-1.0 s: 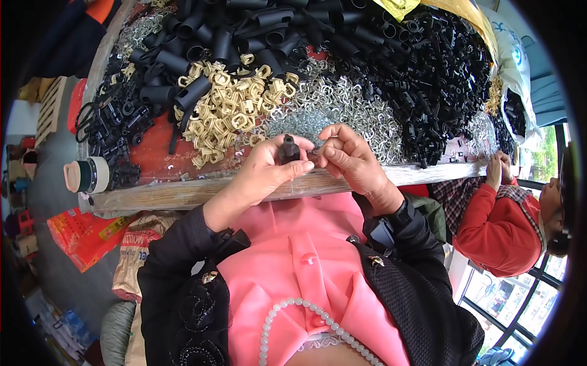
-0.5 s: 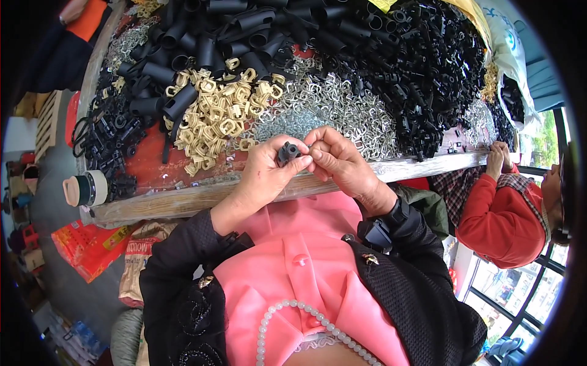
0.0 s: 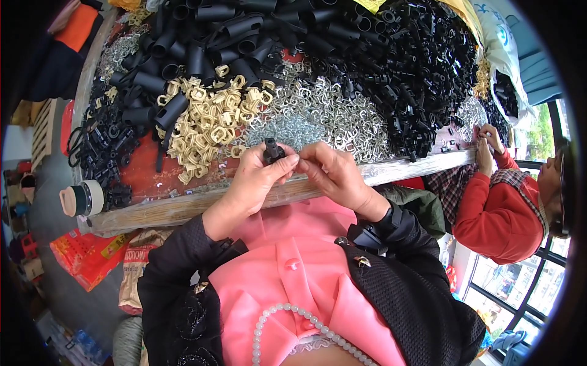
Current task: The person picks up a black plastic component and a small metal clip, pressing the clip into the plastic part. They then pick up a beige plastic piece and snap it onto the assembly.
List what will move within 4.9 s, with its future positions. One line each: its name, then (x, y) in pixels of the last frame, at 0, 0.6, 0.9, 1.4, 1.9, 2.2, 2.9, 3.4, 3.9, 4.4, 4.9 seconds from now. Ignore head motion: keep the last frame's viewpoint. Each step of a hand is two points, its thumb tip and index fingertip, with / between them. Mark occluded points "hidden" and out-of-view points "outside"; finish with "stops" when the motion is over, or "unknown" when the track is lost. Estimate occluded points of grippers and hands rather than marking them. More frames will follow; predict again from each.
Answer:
black plastic component: (272, 152) (302, 156) (304, 164) (308, 161) (300, 154) (313, 148) (317, 137) (318, 142) (322, 148) (319, 153) (261, 159)
small metal clip: hidden hidden hidden hidden hidden (366, 126) (329, 158) (336, 153) (323, 157) hidden hidden
left hand: (295, 158)/(294, 158) (290, 157)/(303, 151) (294, 164)/(308, 159) (298, 166)/(309, 159) (290, 160)/(301, 156) (301, 156)/(313, 149) (302, 145)/(319, 137) (304, 150)/(319, 144) (308, 155)/(319, 148) (313, 163)/(322, 159) (256, 169)/(252, 147)
right hand: (304, 165)/(304, 157) (315, 169)/(313, 161) (312, 178)/(314, 170) (318, 171)/(321, 161) (362, 127)/(365, 124) (370, 127)/(366, 131) (341, 156)/(337, 154) (338, 150)/(339, 155) (331, 156)/(335, 155) (325, 168)/(332, 164) (310, 176)/(318, 169)

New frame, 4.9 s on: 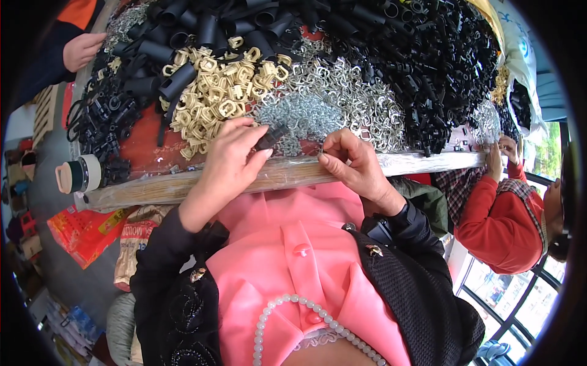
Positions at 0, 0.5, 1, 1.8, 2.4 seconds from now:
black plastic component: (271, 138) (251, 110) (262, 144) (310, 151) (309, 141)
beige plastic piece: hidden hidden hidden (327, 131) (314, 154)
left hand: (265, 149)/(263, 124) (253, 131)/(249, 108) (255, 156)/(257, 133) (302, 171)/(311, 142) (293, 155)/(304, 141)
right hand: (322, 160)/(330, 154) (323, 152)/(329, 150) (318, 154)/(325, 151) (338, 129)/(331, 133) (324, 150)/(324, 153)

